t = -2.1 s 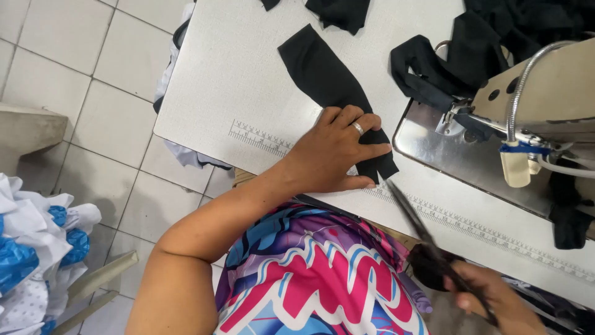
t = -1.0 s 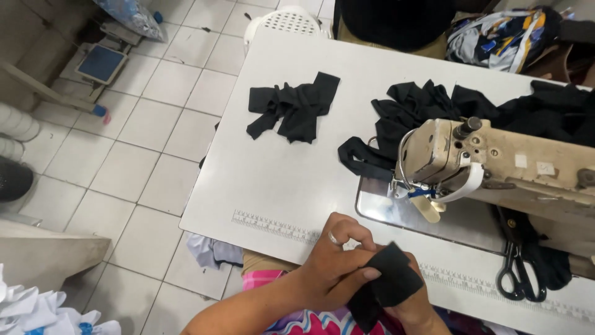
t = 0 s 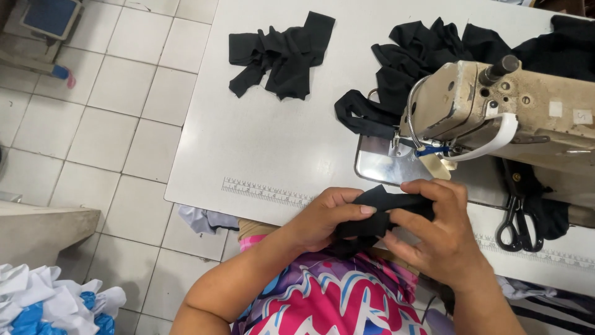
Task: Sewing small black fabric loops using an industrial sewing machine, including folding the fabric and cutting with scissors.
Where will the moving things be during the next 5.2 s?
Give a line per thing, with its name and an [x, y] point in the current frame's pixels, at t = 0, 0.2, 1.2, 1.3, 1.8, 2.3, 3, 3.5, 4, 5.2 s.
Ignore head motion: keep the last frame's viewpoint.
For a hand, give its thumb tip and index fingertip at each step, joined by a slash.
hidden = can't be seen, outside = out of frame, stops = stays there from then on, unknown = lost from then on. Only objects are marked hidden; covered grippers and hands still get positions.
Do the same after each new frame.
black fabric loop: [381, 214] [377, 216] [368, 218] [368, 219] [366, 220] [378, 221] [371, 203] [377, 193] [372, 186] [373, 152]
left hand: [372, 211]/[379, 215] [372, 206]/[370, 218] [373, 219]/[379, 213] [372, 218]/[375, 214] [362, 243]/[376, 223] [341, 218]/[341, 214] [371, 158]/[369, 151] [393, 133]/[391, 124] [391, 122]/[392, 113] [360, 181]/[378, 178]
right hand: [381, 228]/[392, 216] [388, 218]/[383, 220] [380, 218]/[392, 214] [380, 219]/[387, 204] [385, 219]/[387, 216] [429, 212]/[434, 210] [406, 205]/[412, 209] [401, 199]/[407, 195] [387, 190]/[396, 186] [397, 185]/[391, 176]

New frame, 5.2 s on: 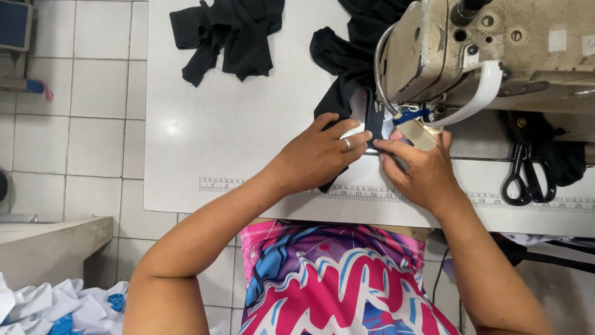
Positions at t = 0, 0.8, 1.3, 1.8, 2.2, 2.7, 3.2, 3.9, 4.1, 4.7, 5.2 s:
black fabric loop: [351, 121] [351, 106] [349, 101] [349, 99] [345, 109] [334, 131] [350, 140] [351, 164] [349, 160] [353, 153] [352, 137]
black fabric loop: [339, 54] [339, 54] [339, 54] [339, 54] [339, 54] [339, 54] [339, 54] [339, 54] [339, 54] [339, 54] [320, 53]
left hand: [341, 157]/[361, 150] [347, 133]/[364, 127] [348, 122]/[366, 117] [351, 117]/[365, 114] [342, 129]/[353, 96] [330, 175]/[329, 183] [344, 200]/[340, 200] [369, 163]/[370, 149] [369, 157]/[370, 124] [372, 140]/[371, 105] [376, 115]/[371, 80]
right hand: [384, 154]/[375, 144] [391, 142]/[383, 127] [387, 134]/[382, 114] [389, 137]/[386, 118] [420, 169]/[421, 155] [345, 172]/[363, 151] [360, 195]/[357, 189] [363, 204]/[363, 197] [363, 204]/[363, 198] [370, 192]/[366, 178] [388, 151]/[385, 138]

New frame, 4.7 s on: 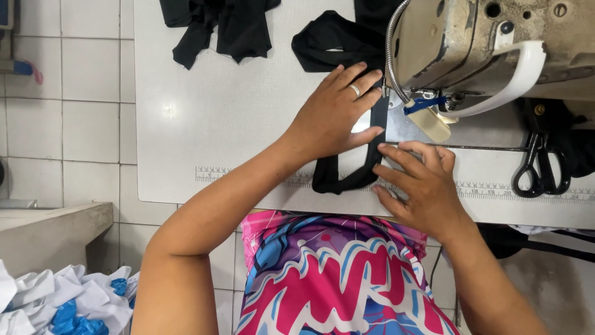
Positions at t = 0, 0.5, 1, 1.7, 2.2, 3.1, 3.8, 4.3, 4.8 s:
black fabric loop: [358, 144] [357, 126] [359, 73] [335, 60] stops
black fabric loop: [198, 33] [198, 33] [198, 33] [198, 33] outside [350, 185] [352, 195] [360, 206] [368, 195]
black fabric loop: [335, 44] [321, 36] [349, 20] [396, 2] hidden hidden hidden hidden hidden
left hand: [378, 131]/[379, 92] [383, 103]/[378, 65] [342, 123]/[354, 127] [131, 29]/[138, 25] outside [356, 225]/[344, 211] [340, 201]/[341, 199] [354, 203]/[357, 206] [360, 201]/[359, 205]
right hand: [375, 185]/[372, 171] [395, 142]/[392, 128] [483, 60]/[495, 45] [411, 152]/[422, 140] [410, 156]/[420, 142] [366, 200]/[369, 207] [381, 219]/[391, 216] [399, 202]/[382, 209] [374, 219]/[367, 212]

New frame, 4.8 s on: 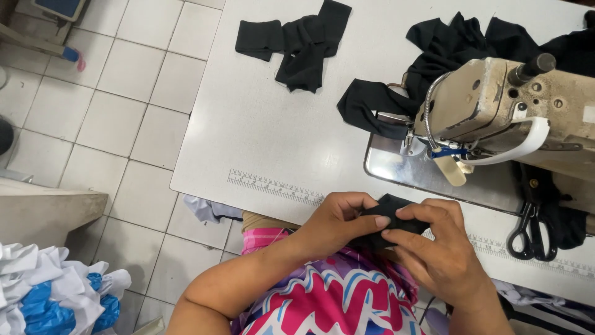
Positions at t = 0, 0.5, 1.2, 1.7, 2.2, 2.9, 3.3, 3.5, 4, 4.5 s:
black fabric loop: [389, 220] [377, 216] [376, 214] [372, 225] [383, 224] [388, 217] [381, 197] [384, 193] [381, 183] [379, 175]
left hand: [385, 220]/[383, 225] [381, 220]/[384, 224] [384, 229]/[383, 228] [372, 262]/[385, 243] [355, 249]/[353, 226] [362, 195]/[355, 202] [381, 148]/[378, 145] [400, 136]/[396, 135] [411, 124]/[405, 120] [405, 160]/[409, 147]
right hand: [391, 242]/[387, 233] [387, 232]/[387, 225] [394, 229]/[391, 202] [395, 230]/[393, 229] [436, 213]/[441, 215] [441, 219]/[443, 216] [421, 207]/[426, 209] [418, 206]/[424, 193] [404, 197]/[410, 186] [394, 179]/[405, 169]

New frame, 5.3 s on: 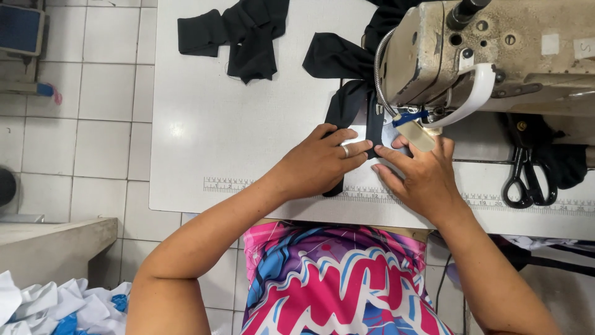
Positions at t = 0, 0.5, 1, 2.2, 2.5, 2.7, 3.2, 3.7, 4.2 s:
black fabric loop: [353, 126] [349, 115] [351, 111] [348, 107] [343, 108] [329, 123] [353, 139] [351, 139] [351, 157]
left hand: [342, 166]/[363, 157] [347, 148]/[363, 145] [347, 131]/[365, 127] [335, 123]/[353, 113] [313, 135]/[321, 127] [323, 166]/[337, 163] [350, 195]/[349, 190] [359, 202]/[359, 200] [371, 161]/[372, 131]
right hand: [378, 165]/[378, 152] [377, 163]/[378, 136] [378, 150]/[386, 120] [377, 153]/[393, 121] [381, 151]/[386, 132] [410, 120]/[426, 107] [369, 178]/[363, 179] [370, 200]/[364, 190] [367, 200]/[366, 192]

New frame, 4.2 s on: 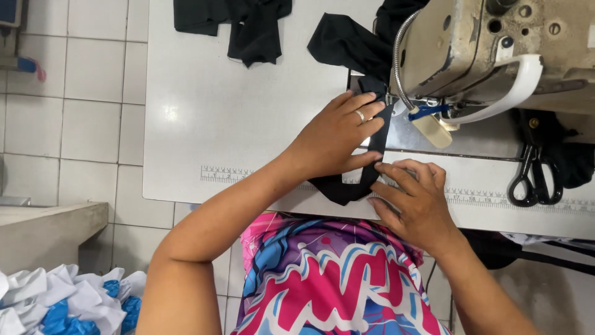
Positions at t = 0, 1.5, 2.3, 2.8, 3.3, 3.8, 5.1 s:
black metal scissors: [534, 164] [534, 164] [534, 164] [534, 164] [534, 164] [534, 164] [362, 220]
black fabric loop: [346, 45] [374, 28] [381, 23] stops
black fabric loop: [358, 151] [352, 72] [343, 70] stops
black fabric loop: [251, 13] [251, 13] outside [248, 53] [327, 188] [268, 130] [274, 114]
left hand: [377, 155]/[380, 124] [306, 90]/[328, 68] outside [247, 40]/[234, 47] [306, 206]/[315, 183] [227, 133]/[242, 114] [310, 178]/[302, 145]
right hand: [372, 196]/[371, 188] [415, 115]/[432, 77] [409, 142]/[414, 139] [391, 170]/[391, 157] [375, 189]/[379, 181] [431, 189]/[442, 169] [378, 256]/[378, 263]

